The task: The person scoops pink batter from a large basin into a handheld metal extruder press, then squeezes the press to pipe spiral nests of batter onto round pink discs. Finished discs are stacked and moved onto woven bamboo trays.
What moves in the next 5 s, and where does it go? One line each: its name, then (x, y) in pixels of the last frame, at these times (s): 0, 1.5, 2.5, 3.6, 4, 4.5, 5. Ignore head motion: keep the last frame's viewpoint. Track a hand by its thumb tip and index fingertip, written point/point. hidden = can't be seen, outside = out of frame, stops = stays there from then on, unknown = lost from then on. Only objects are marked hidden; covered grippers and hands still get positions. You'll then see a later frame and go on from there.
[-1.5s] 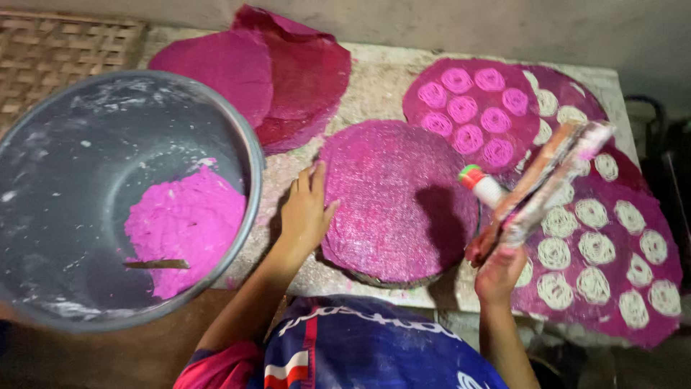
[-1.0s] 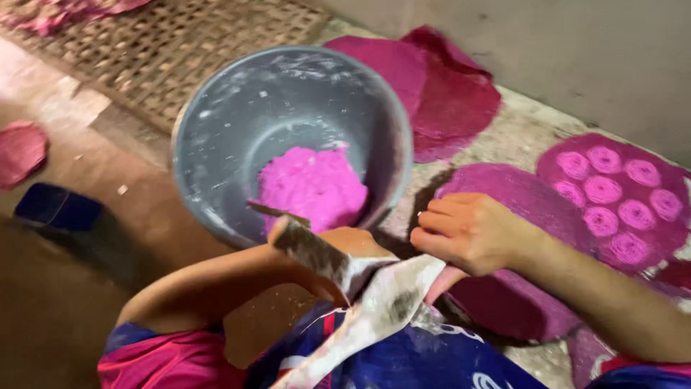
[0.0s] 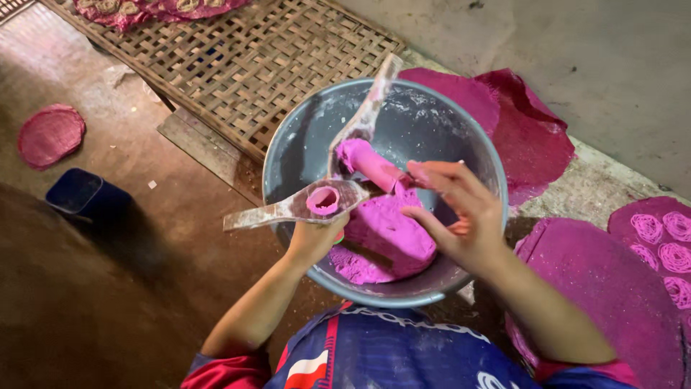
handheld metal extruder press: (340, 184) (300, 191) (350, 207) (339, 193) (335, 197) (334, 171) (328, 152)
flat wooden scooping stick: (365, 254) (380, 247) (400, 224) (381, 209) (383, 208) (379, 186) (381, 199)
left hand: (346, 210)/(341, 191) (322, 194)/(307, 181) (367, 235)/(363, 205) (355, 213)/(349, 171) (349, 207)/(347, 174) (338, 182)/(327, 154) (338, 165)/(327, 140)
right hand: (408, 207)/(414, 171) (395, 255)/(377, 252) (449, 242)/(420, 221) (439, 221)/(417, 205) (452, 227)/(435, 212) (391, 200)/(380, 176) (393, 207)/(384, 185)

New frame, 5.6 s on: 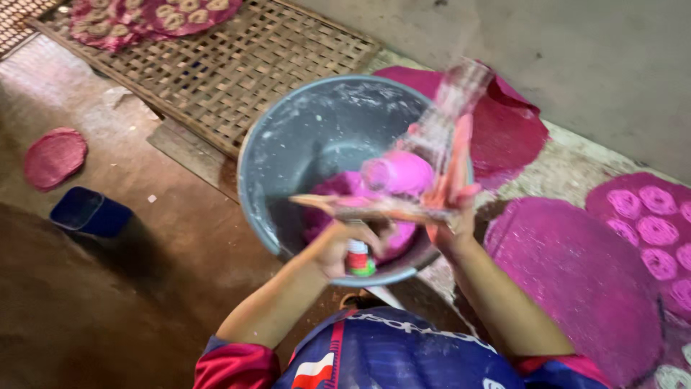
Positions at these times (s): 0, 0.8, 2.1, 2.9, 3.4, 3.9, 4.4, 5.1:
handheld metal extruder press: (394, 194) (565, 302) (563, 290) (556, 285) (564, 301) (551, 259) (558, 248) (568, 242)
flat wooden scooping stick: (348, 213) (341, 244) stops
left hand: (375, 245)/(389, 226) (526, 337)/(557, 305) (496, 205)/(518, 213) (491, 247)/(508, 269) (488, 209)/(542, 212) (485, 181)/(506, 195) (493, 177)/(513, 188) (500, 237)/(496, 226)
right hand: (467, 192)/(460, 131) (668, 377)/(659, 277) (620, 346)/(586, 364) (622, 337)/(598, 330) (621, 345)/(574, 363) (602, 296)/(581, 329) (606, 285)/(594, 310) (613, 279)/(592, 294)

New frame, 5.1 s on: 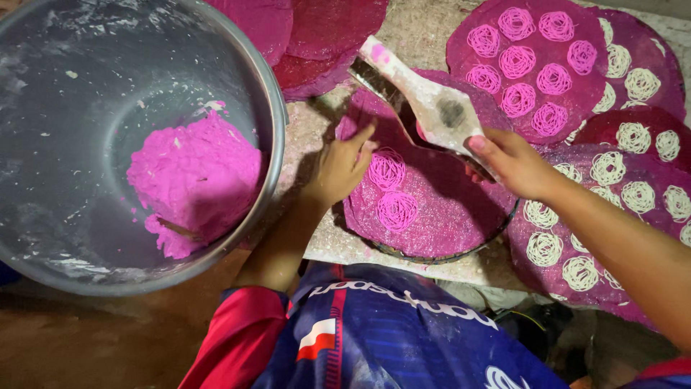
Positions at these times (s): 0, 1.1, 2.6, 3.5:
handheld metal extruder press: (432, 113) (405, 93) (465, 188) (476, 175)
left hand: (366, 136)/(367, 121) (312, 29)/(338, 43) (402, 109)/(416, 135) (426, 111)/(458, 129)
right hand: (474, 140)/(465, 158) (448, 107)/(455, 143) (507, 224)/(503, 246) (518, 212)/(520, 228)

